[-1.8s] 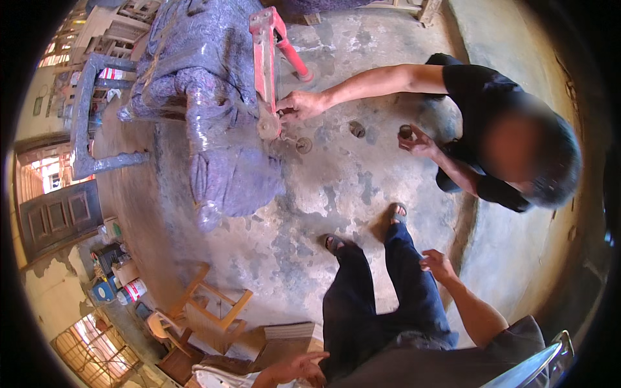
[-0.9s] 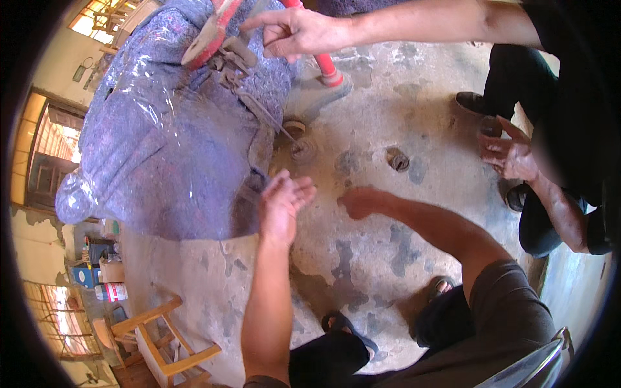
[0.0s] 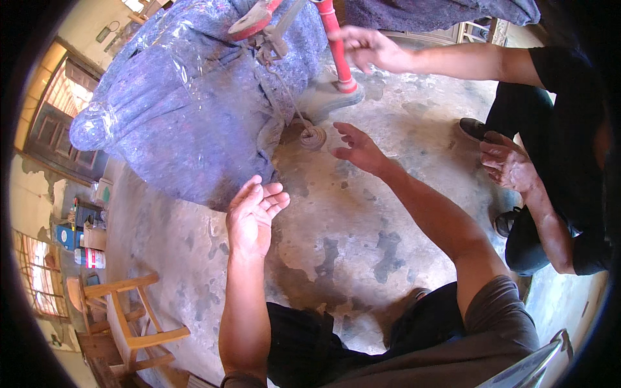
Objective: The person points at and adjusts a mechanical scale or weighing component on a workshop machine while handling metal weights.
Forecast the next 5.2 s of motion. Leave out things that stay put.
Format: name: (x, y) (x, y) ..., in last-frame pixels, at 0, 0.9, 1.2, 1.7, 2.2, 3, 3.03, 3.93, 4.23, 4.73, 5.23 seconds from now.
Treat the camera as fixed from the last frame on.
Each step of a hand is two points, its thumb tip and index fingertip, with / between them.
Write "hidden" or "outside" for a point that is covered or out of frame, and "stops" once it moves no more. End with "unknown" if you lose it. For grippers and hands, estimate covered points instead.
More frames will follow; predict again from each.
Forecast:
round slotted metal weight: (312, 137) (312, 128) (318, 128) (344, 117) (297, 195) (258, 210) (258, 211) (252, 223) (255, 224) (273, 213) (252, 244)
left hand: (256, 189)/(261, 178) (273, 185)/(277, 178) (272, 188)/(275, 179) (271, 185)/(277, 176) (280, 176)/(297, 176) (241, 195)/(253, 194) (241, 196)/(252, 195) (246, 209)/(252, 208) (251, 208)/(257, 206) (275, 198)/(279, 205) (247, 231)/(249, 227)
right hand: (333, 152)/(335, 125) (307, 142)/(311, 122) (310, 140)/(313, 120) (333, 127)/(340, 115) (294, 130)/(297, 94) (286, 78)/(299, 44) (288, 77)/(302, 44) (272, 95)/(283, 50) (294, 84)/(306, 50) (296, 34)/(288, 36) (285, 49)/(282, 27)

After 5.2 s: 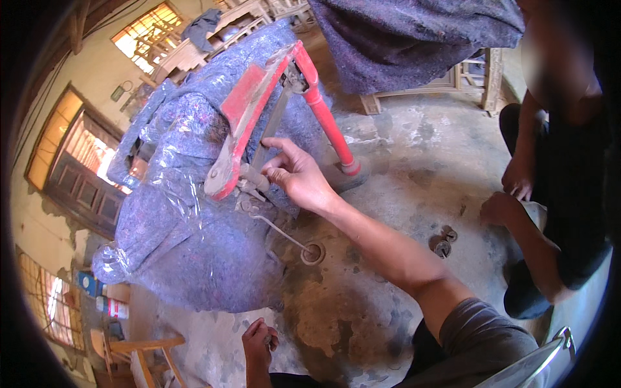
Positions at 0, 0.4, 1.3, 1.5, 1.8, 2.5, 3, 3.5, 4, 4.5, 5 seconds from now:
round slotted metal weight: (268, 338) (263, 341) (260, 317) (264, 311) (265, 313) (278, 311) (272, 312) (273, 311) (280, 309) (281, 309) (275, 312)
left hand: (263, 325)/(266, 319) (255, 325)/(259, 323) (252, 302)/(253, 297) (257, 298)/(260, 293) (258, 298)/(263, 294) (270, 297)/(274, 290) (265, 299)/(269, 292) (264, 299)/(267, 292) (273, 296)/(275, 288) (274, 295)/(277, 288) (268, 298)/(271, 290)
right hand: (270, 173)/(264, 145) (278, 189)/(255, 154) (286, 179)/(286, 131) (308, 155)/(321, 119) (321, 155)/(321, 147) (297, 151)/(292, 144) (318, 149)/(323, 136) (327, 161)/(321, 156) (334, 155)/(329, 151) (297, 148)/(287, 146) (263, 188)/(233, 173)

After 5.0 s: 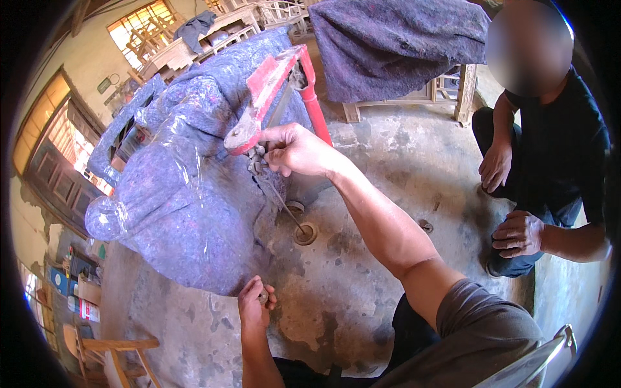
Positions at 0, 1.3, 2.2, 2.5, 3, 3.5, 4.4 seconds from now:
round slotted metal weight: (263, 297) (270, 291) (271, 291) (269, 292) (268, 295) (255, 326) (271, 316)
left hand: (257, 281)/(259, 275) (266, 276)/(267, 270) (265, 276)/(266, 269) (264, 277)/(265, 270) (264, 280)/(265, 275) (253, 306)/(256, 306) (274, 297)/(270, 295)
right hand: (273, 156)/(247, 140) (283, 141)/(268, 131) (280, 152)/(262, 131) (283, 150)/(263, 133) (313, 86)/(295, 79) (445, 81)/(433, 51) (313, 172)/(291, 158)

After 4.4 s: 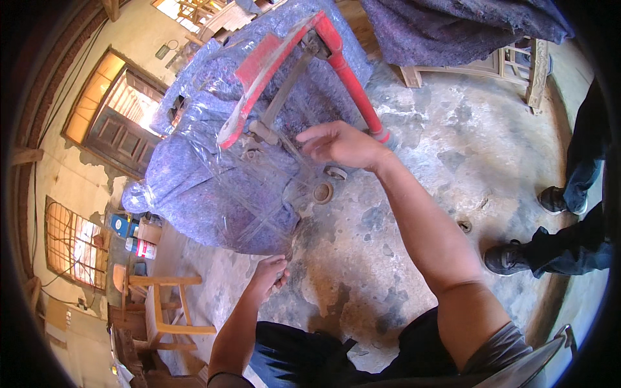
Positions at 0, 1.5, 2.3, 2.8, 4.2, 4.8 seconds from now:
round slotted metal weight: (280, 278) (290, 266) (320, 252) (309, 237) (315, 220) (339, 193)
metal weight hanger (hooked rod with round pan): (321, 191) (321, 191) (321, 191) (309, 207) stops
left hand: (285, 262)/(287, 258) (297, 257)/(296, 251) (320, 236)/(328, 233) (306, 225)/(312, 218) (313, 230)/(311, 202) (317, 231)/(318, 214)
right hand: (318, 156)/(300, 138) (285, 156)/(266, 119) (335, 123)/(327, 106) (330, 216)/(312, 198) (325, 230)/(313, 206) (338, 205)/(337, 186)

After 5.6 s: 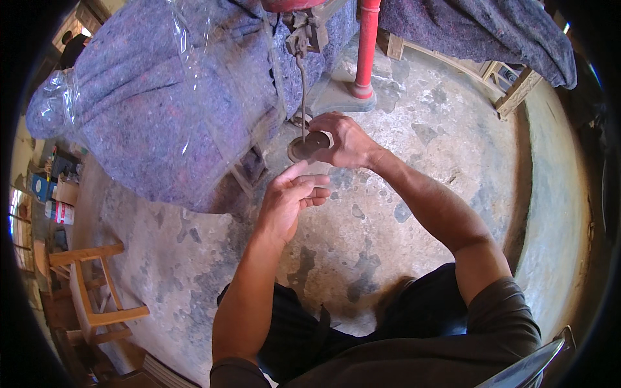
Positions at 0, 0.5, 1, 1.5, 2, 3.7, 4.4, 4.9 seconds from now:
metal weight hanger (hooked rod with round pan): (302, 147) (302, 147) (302, 147) (302, 147) (302, 147) (302, 147) (319, 129) (318, 137)
left hand: (310, 183)/(304, 162) (307, 183)/(302, 163) (308, 185)/(303, 164) (306, 186)/(302, 165) (305, 187)/(299, 166) (307, 186)/(298, 164) (316, 160)/(293, 136) (314, 159)/(291, 134)
right hand: (319, 154)/(312, 132) (325, 147)/(314, 128) (338, 148)/(318, 134) (319, 154)/(304, 135) (319, 159)/(304, 137) (335, 69)/(331, 20) (328, 71)/(318, 13) (339, 69)/(343, 13)

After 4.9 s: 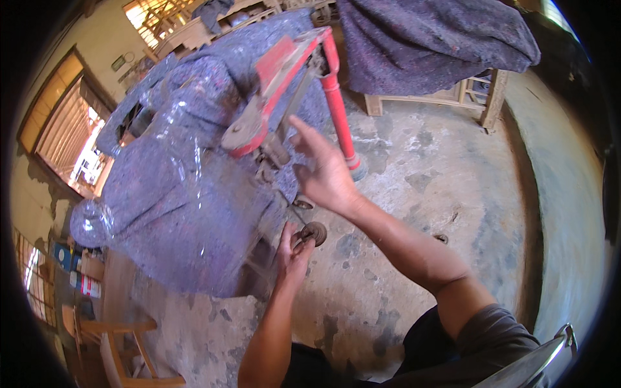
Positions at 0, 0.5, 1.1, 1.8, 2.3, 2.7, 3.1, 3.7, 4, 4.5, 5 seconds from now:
metal weight hanger (hooked rod with round pan): (306, 227) (305, 222) (305, 222) (309, 223) (305, 218) (313, 222) (314, 232) (296, 235) (295, 233) (295, 230) (277, 194)
left hand: (312, 242)/(291, 222) (308, 243)/(286, 224) (301, 246)/(280, 225) (307, 217)/(313, 217) (302, 228)/(291, 212) (314, 224)/(310, 213) (313, 224)/(315, 222) (294, 220)/(294, 212) (265, 196)/(253, 177) (268, 177)/(255, 169) (261, 180)/(245, 170)
right hand: (306, 169)/(295, 121) (297, 171)/(294, 123) (293, 175)/(287, 132) (295, 175)/(280, 126) (302, 176)/(306, 126) (305, 177)/(298, 145) (306, 176)/(298, 148) (288, 195)/(281, 201) (283, 196)/(281, 205) (277, 195)/(275, 204) (276, 196)/(279, 207)

